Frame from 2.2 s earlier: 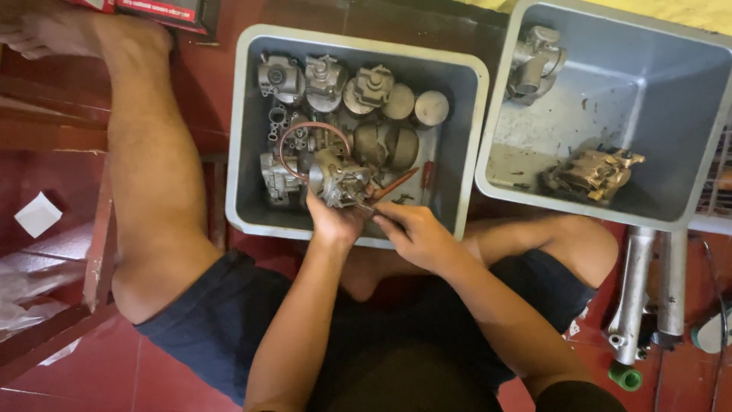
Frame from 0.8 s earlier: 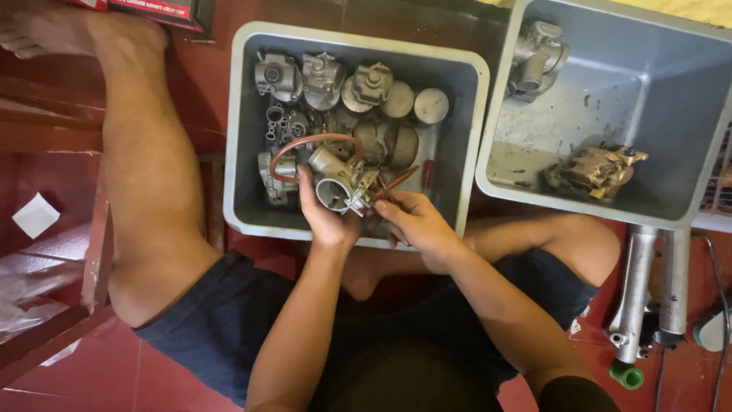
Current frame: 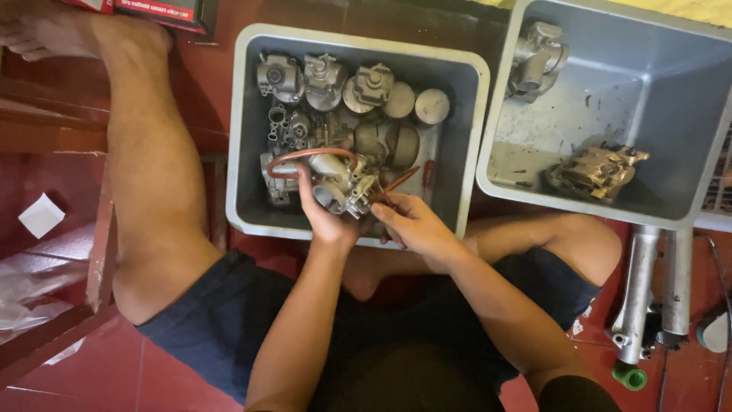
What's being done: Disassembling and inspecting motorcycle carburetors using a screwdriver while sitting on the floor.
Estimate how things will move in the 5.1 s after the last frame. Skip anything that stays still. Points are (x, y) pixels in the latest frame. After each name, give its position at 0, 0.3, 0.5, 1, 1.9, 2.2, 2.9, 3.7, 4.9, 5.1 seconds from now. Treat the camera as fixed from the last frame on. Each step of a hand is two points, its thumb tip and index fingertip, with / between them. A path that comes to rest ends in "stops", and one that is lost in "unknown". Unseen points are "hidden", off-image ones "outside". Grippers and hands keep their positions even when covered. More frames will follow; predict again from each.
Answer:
carburetor with red hose: (343, 187) (349, 181) (342, 177) (336, 173) (336, 175) (338, 175) (335, 172) (314, 159) (323, 163) (337, 166)
small metal wrench: (375, 200) (380, 202) (388, 213) (368, 207) (368, 205) (370, 206) (386, 201) hidden hidden hidden
small red-handled screwdriver: (429, 175) (429, 175) (429, 175) (429, 175) (429, 175) (429, 175) (429, 175) (429, 175) (409, 199) (393, 203)
left hand: (307, 170)/(342, 156) (311, 156)/(345, 151) (305, 161)/(339, 155) (294, 155)/(338, 158) (302, 151)/(337, 153) (302, 145)/(341, 153) (295, 146)/(337, 150) (276, 146)/(314, 143) (287, 151)/(316, 150) (302, 156)/(331, 153)
right hand: (373, 209)/(369, 217) (375, 205)/(374, 213) (365, 228)/(370, 207) (381, 220)/(374, 206) (383, 215)/(372, 206) (381, 215)/(371, 204) (389, 207)/(383, 197) (409, 204)/(399, 195) (410, 210)/(401, 199) (396, 207)/(386, 201)

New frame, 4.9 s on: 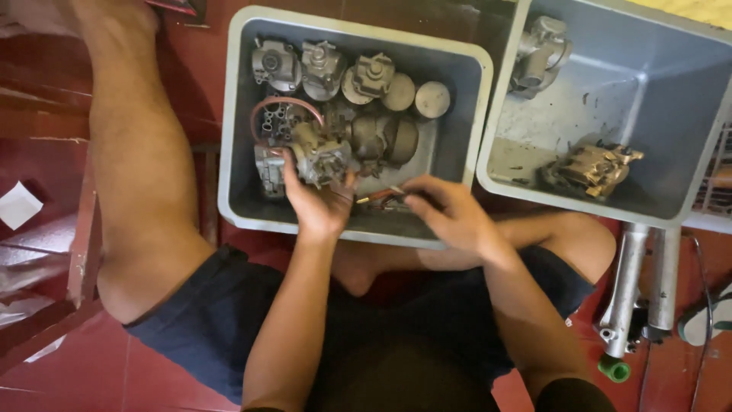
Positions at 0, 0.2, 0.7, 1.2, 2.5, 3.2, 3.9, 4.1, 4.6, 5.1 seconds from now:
carburetor with red hose: (320, 157) (335, 160) (333, 159) (329, 155) (295, 146) (407, 152) (512, 134) (516, 134) (468, 142) (365, 111)
small red-handled screwdriver: (409, 196) (393, 200) (388, 202) (390, 204) (391, 204) hidden hidden hidden hidden hidden
left hand: (283, 143)/(312, 142) (299, 149)/(329, 146) (297, 136)/(334, 136) (297, 142)/(328, 142) (288, 136)/(276, 137) (393, 145)/(402, 140) (504, 125)/(497, 123) (507, 131)/(508, 131) (457, 127)/(474, 116) (353, 98)/(350, 95)
right hand: (409, 207)/(400, 195) (396, 203)/(385, 197) (389, 210)/(383, 202) (391, 208)/(383, 207) (387, 208)/(389, 200) (461, 194)/(455, 184) (554, 133)/(542, 124) (549, 140)/(538, 131) (587, 137)/(577, 129) (517, 141)/(516, 131)

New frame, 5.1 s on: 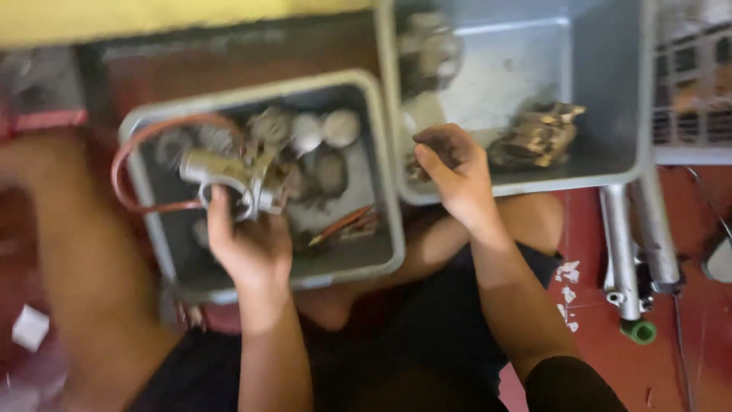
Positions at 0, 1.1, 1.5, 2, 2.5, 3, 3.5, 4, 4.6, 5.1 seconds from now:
carburetor with red hose: (238, 181) (223, 218) (168, 295) (194, 246) (233, 212) (201, 250) (132, 371) (128, 364) (106, 351) (94, 297)
long black-handled screwdriver: hidden hidden hidden hidden hidden (146, 373) (161, 357) (173, 343) (178, 374) outside
left hand: (210, 181)/(224, 169) (227, 210)/(204, 212) (139, 301)/(134, 279) (160, 252)/(165, 232) (229, 216)/(219, 206) (164, 260)/(193, 234) (104, 391)/(120, 362) (102, 386)/(118, 352) (49, 389)/(81, 336) (66, 319)/(72, 272)
right hand: (419, 147)/(418, 136) (295, 275)/(296, 256) (277, 281)/(272, 256) (272, 279)/(269, 268) (274, 279)/(274, 265) (279, 283)/(259, 255) (220, 332)/(216, 320) (197, 338)/(210, 331) (193, 356)/(184, 334) (232, 365)/(235, 327)

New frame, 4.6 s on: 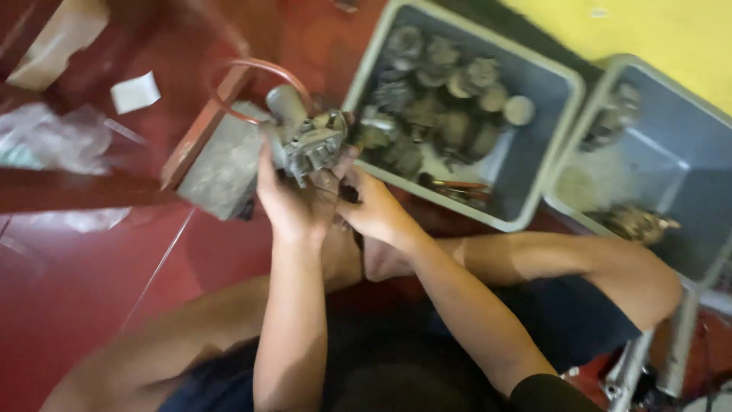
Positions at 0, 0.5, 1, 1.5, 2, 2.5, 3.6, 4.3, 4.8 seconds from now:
carburetor with red hose: (307, 137) (390, 83) (424, 73) (383, 103) (384, 93) (387, 89) (381, 91) stops
long black-handled screwdriver: (347, 195) (556, 194) (561, 238) (456, 236) (441, 211) (447, 197) (449, 208) (442, 206) (452, 199)
left hand: (261, 129)/(292, 114) (361, 82)/(404, 53) (396, 60)/(434, 50) (359, 88)/(386, 103) (356, 85)/(385, 95) (362, 83)/(386, 90) (360, 86)/(382, 93) (356, 91)/(377, 92) (367, 88)/(381, 93)
right hand: (323, 201)/(321, 181) (514, 180)/(495, 168) (526, 244)/(511, 220) (442, 250)/(430, 237) (440, 231)/(428, 224) (442, 224)/(431, 217) (445, 217)/(427, 213) (442, 215)/(428, 209) (449, 211)/(433, 204)

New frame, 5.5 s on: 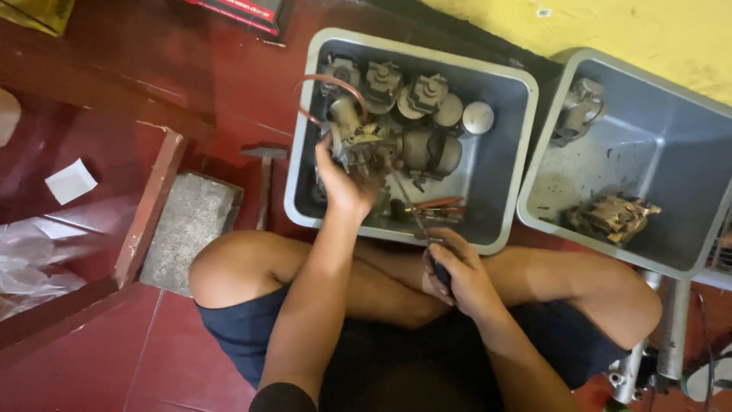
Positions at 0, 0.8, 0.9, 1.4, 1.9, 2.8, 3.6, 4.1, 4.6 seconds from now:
carburetor with red hose: (356, 137) (361, 128) (365, 131) (358, 139) (355, 137) (340, 134) (338, 137) (348, 135) (360, 132)
long black-handled screwdriver: (430, 243) (420, 192) (411, 198) (419, 195) (420, 195) (420, 199) (432, 196) (442, 191) (440, 191)
left hand: (334, 123)/(354, 134) (337, 116)/(360, 121) (347, 123)/(366, 125) (341, 131)/(357, 128) (332, 134)/(356, 130) (330, 134)/(356, 107) (341, 136)/(350, 116) (359, 144)/(336, 116) (358, 149)/(331, 101)
right hand: (432, 246)/(418, 235) (424, 194)/(414, 193) (413, 200)/(403, 203) (420, 197)/(413, 198) (418, 197)/(414, 206) (424, 202)/(415, 214) (436, 204)/(429, 201) (445, 191)/(436, 191) (442, 194)/(436, 189)

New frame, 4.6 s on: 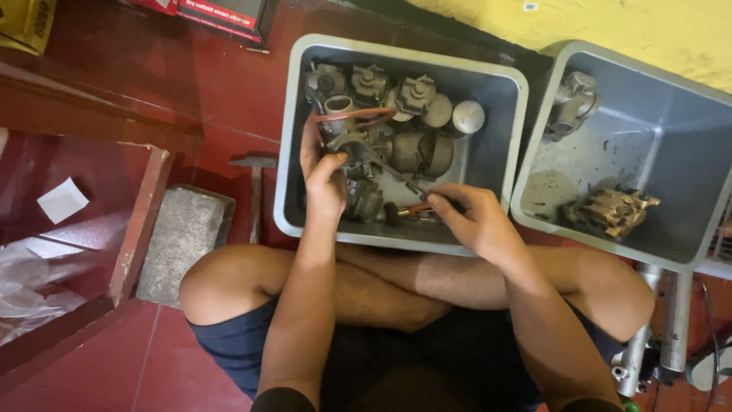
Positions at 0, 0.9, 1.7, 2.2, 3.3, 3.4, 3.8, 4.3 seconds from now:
carburetor with red hose: (347, 137) (367, 139) (385, 151) (350, 160) (346, 161) stops
long black-handled screwdriver: (429, 196) (414, 194) (425, 192) (398, 207) (401, 210) (403, 217) (402, 224) (396, 227)
left hand: (345, 155)/(316, 107) (384, 170)/(346, 118) (370, 136)/(353, 108) (313, 125)/(329, 132) (314, 127)/(325, 132) (314, 126)/(326, 132) (307, 129)/(330, 133) (322, 126)/(329, 130)
right hand: (431, 199)/(425, 194) (406, 201)/(406, 176) (420, 202)/(417, 178) (395, 218)/(392, 198) (400, 215)/(396, 202) (414, 222)/(400, 212) (408, 240)/(398, 214) (402, 248)/(393, 234)

